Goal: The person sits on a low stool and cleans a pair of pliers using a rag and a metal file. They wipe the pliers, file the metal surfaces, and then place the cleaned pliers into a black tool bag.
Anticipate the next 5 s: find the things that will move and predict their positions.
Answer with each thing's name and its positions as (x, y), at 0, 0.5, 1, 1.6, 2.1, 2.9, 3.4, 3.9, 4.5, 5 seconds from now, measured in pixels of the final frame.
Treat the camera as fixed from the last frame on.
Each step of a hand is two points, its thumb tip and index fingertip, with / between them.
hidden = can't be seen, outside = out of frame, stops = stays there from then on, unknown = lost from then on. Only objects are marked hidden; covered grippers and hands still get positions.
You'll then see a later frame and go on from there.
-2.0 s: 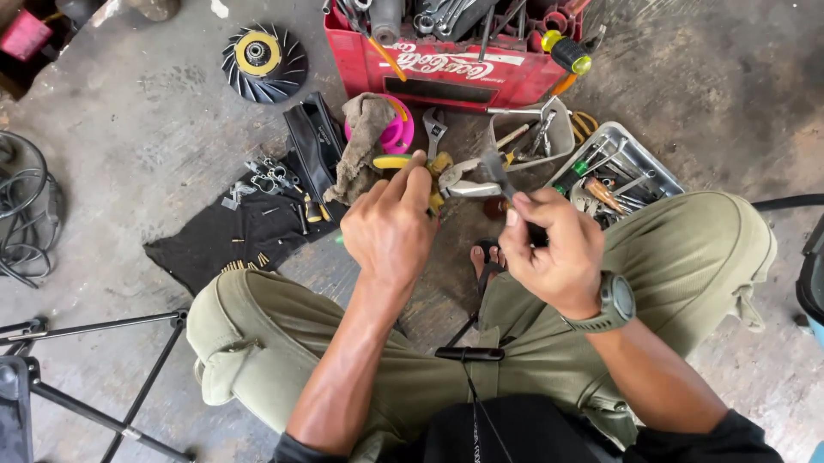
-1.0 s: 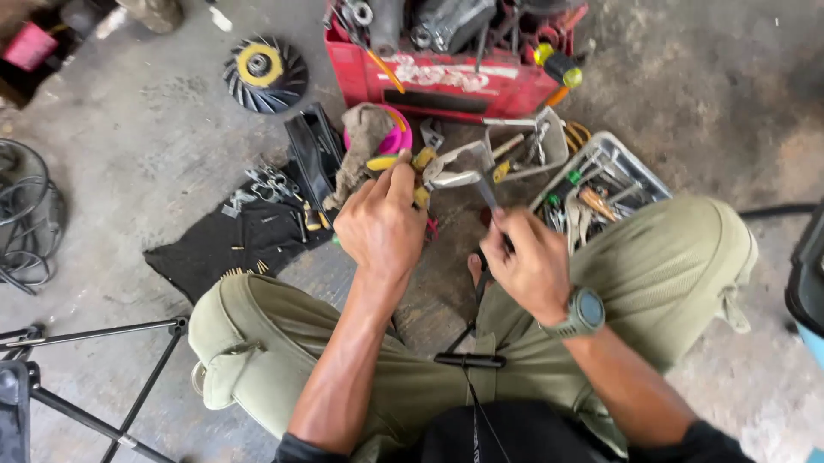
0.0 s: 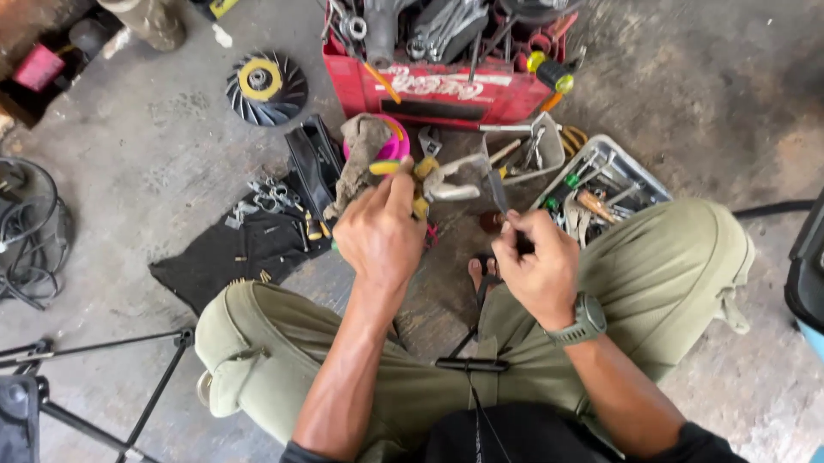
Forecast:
green and yellow handled pliers: (422, 184) (439, 229) (459, 253) (463, 245) (469, 247) (468, 249) (472, 247) (454, 242) (437, 234) (436, 220)
small black wire brush: (503, 202) (529, 172) (490, 192) (519, 175) (492, 182) (483, 198) (490, 188) (513, 172) (487, 204) (506, 193)
left hand: (400, 185)/(410, 178) (474, 256)/(455, 232) (484, 294)/(473, 265) (491, 286)/(475, 274) (495, 277)/(479, 266) (492, 274)/(490, 259) (494, 278)/(488, 265) (484, 276)/(479, 253) (465, 256)/(436, 244) (457, 238)/(432, 224)
right hand: (513, 221)/(514, 224) (541, 188)/(543, 172) (516, 193)/(509, 187) (519, 174)/(524, 174) (510, 180)/(509, 176) (502, 188)/(500, 183) (507, 185)/(505, 178) (540, 182)/(532, 171) (475, 251)/(477, 207) (511, 211)/(508, 196)

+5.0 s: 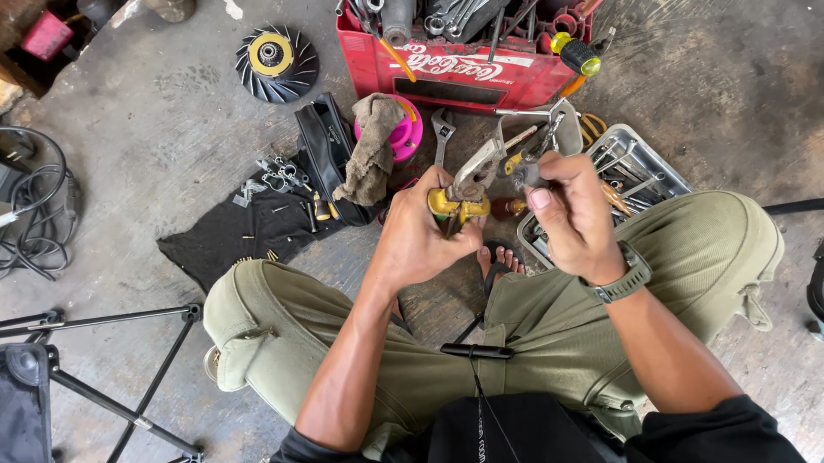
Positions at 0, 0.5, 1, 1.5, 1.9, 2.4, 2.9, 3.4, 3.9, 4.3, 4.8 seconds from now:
green and yellow handled pliers: (460, 202) (452, 206) (454, 203) (456, 192) (452, 185) (455, 182) (452, 182) (460, 193) (458, 198) (463, 198) (456, 193)
small black wire brush: (533, 176) (537, 179) (542, 178) (501, 197) (511, 173) (493, 176) (485, 182) (497, 183) (518, 158) (539, 127) (542, 155)
left hand: (480, 221)/(455, 206) (469, 225)/(438, 186) (461, 223)/(440, 187) (474, 213)/(446, 183) (480, 193)/(439, 172) (490, 194)/(449, 173) (485, 197)/(449, 179) (479, 207)/(449, 188) (476, 216)/(446, 195) (493, 211)/(464, 191) (460, 205)/(447, 184)
right hand: (537, 195)/(535, 179) (556, 179)/(548, 178) (554, 181)/(550, 177) (514, 199)/(512, 193) (524, 178)/(527, 173) (509, 179)/(508, 180) (500, 183)/(496, 184) (502, 184)/(511, 194) (516, 172)/(522, 175) (518, 158)/(537, 133) (550, 177)/(543, 162)

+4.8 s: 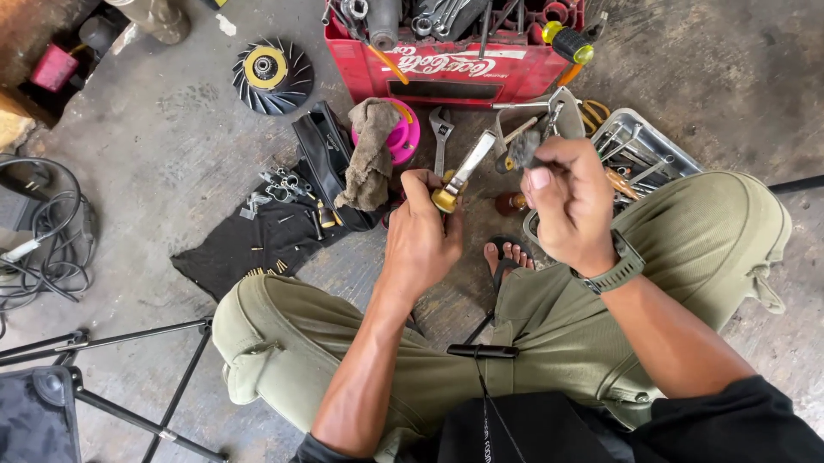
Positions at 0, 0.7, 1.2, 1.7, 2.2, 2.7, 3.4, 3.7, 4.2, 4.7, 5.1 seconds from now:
green and yellow handled pliers: (448, 195) (458, 178) (447, 168) (453, 169) (454, 169) (448, 158) (455, 159) (460, 168) (443, 156) (437, 170) (452, 169)
small black wire brush: (529, 153) (495, 171) (540, 157) (541, 153) (508, 174) (492, 186) (482, 183) (475, 163) (498, 180) (555, 136) (549, 138)
left hand: (453, 207)/(438, 188) (468, 198)/(439, 180) (452, 193)/(439, 192) (450, 190)/(445, 192) (446, 183)/(445, 195) (434, 168)/(437, 185) (442, 172)/(445, 185) (452, 178)/(454, 192) (432, 170)/(434, 184) (452, 185)/(433, 178) (449, 183)/(453, 181)
right hand: (539, 174)/(532, 160) (506, 178)/(508, 175) (555, 170)/(560, 166) (552, 166)/(560, 163) (522, 184)/(523, 179) (510, 197)/(514, 198) (503, 199)/(506, 200) (491, 181)/(499, 183) (511, 190)/(517, 186) (564, 155)/(568, 147) (558, 160)/(565, 150)

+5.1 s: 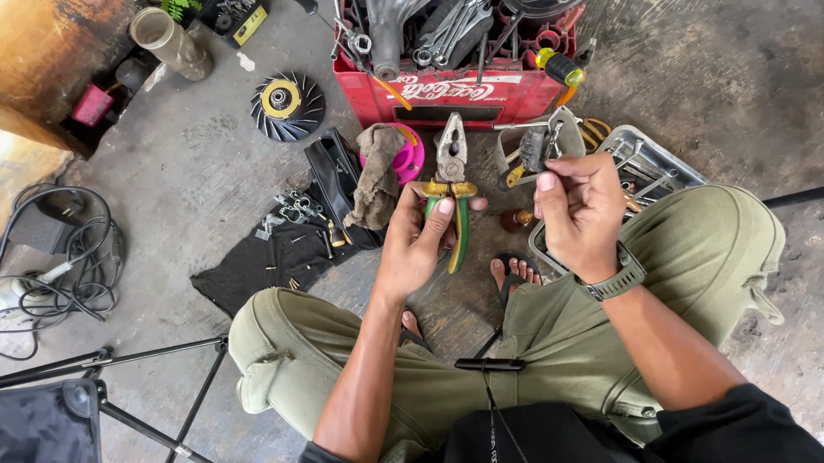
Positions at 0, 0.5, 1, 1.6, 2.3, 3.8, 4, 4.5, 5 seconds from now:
green and yellow handled pliers: (449, 188) (455, 191) (454, 195) (446, 190) (456, 197) (279, 193) (280, 188) (287, 178) (319, 159)
small black wire brush: (538, 157) (531, 161) (530, 162) (533, 161) (497, 134) hidden (431, 161) (408, 76) (494, 115)
left hand: (446, 201)/(450, 200) (453, 205)/(459, 204) (461, 213)/(460, 211) (455, 208)/(469, 208) (457, 217)/(479, 214) (278, 211)/(304, 210) (281, 208)/(306, 205) (288, 200)/(307, 188) (320, 176)/(341, 173)
right hand: (548, 177)/(553, 168) (539, 183)/(548, 174) (542, 182)/(551, 173) (539, 186)/(544, 170) (506, 147)/(512, 158) (449, 191)/(455, 187) (445, 172)/(453, 168) (442, 98)/(450, 97) (514, 126)/(517, 120)

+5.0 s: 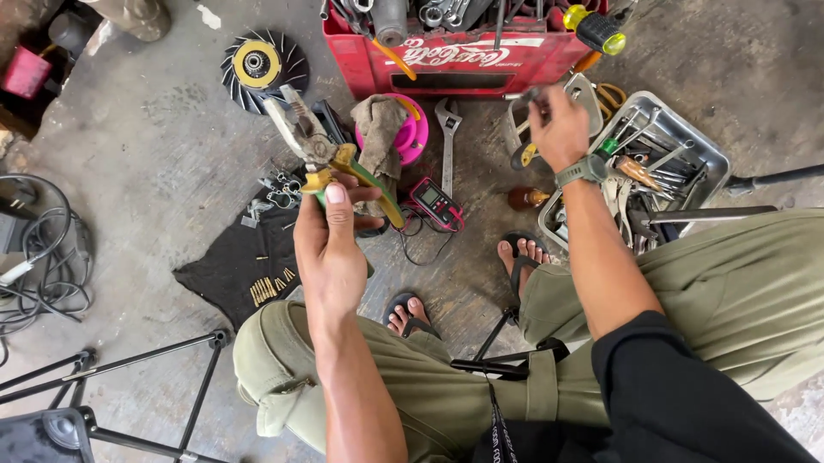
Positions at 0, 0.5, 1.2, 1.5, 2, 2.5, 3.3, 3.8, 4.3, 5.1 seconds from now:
green and yellow handled pliers: (328, 167) (400, 107) (315, 109) (365, 165) (439, 215) (487, 224) (503, 191) (510, 202) (497, 215) (523, 221)
dirty beige rag: (379, 144) (379, 144) (375, 146) (414, 113) (456, 174) (508, 124) (541, 132) (579, 121) (538, 162) (643, 114)
left hand: (332, 191)/(353, 181) (398, 122)/(417, 129) (313, 131)/(341, 140) (359, 188)/(384, 168) (444, 240)/(454, 237) (490, 248)/(504, 244) (498, 217)/(495, 214) (494, 219)/(509, 221) (496, 236)/(483, 232) (513, 241)/(505, 247)
right hand: (533, 102)/(538, 96) (520, 133)/(525, 123) (371, 163)/(392, 154) (433, 77)/(423, 88) (462, 173)/(443, 150) (558, 107)/(535, 112) (599, 122)/(571, 120) (657, 133)/(596, 94) (555, 190)/(542, 146) (682, 132)/(663, 99)

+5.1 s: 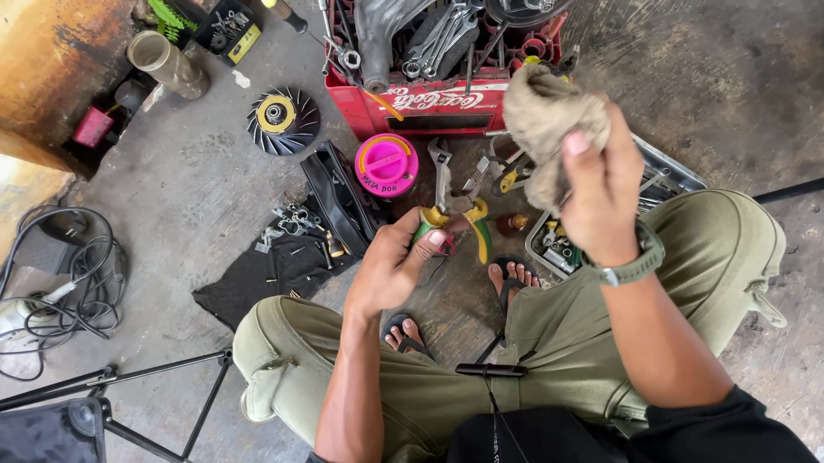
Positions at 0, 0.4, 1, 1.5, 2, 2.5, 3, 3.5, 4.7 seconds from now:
green and yellow handled pliers: (456, 212) (454, 220) (450, 173) (435, 140) (413, 157) (429, 165) (439, 176) (442, 192) (433, 162)
dirty beige rag: (551, 129) (480, 182) (537, 138) (461, 164) (451, 155) (447, 198) (467, 240) (479, 254) (462, 189)
left hand: (446, 228)/(445, 236) (456, 225)/(462, 236) (444, 217)/(460, 202) (407, 192)/(412, 151) (405, 177)/(422, 186) (409, 185)/(430, 171) (403, 193)/(427, 197) (406, 203)/(428, 209) (421, 186)/(435, 178)
right hand: (571, 138)/(559, 116) (470, 207)/(473, 196) (593, 107)/(576, 110) (443, 194)/(441, 150) (458, 181)/(444, 143) (438, 193)/(436, 176) (450, 204)/(453, 210) (455, 219)/(462, 230) (459, 184)/(438, 167)

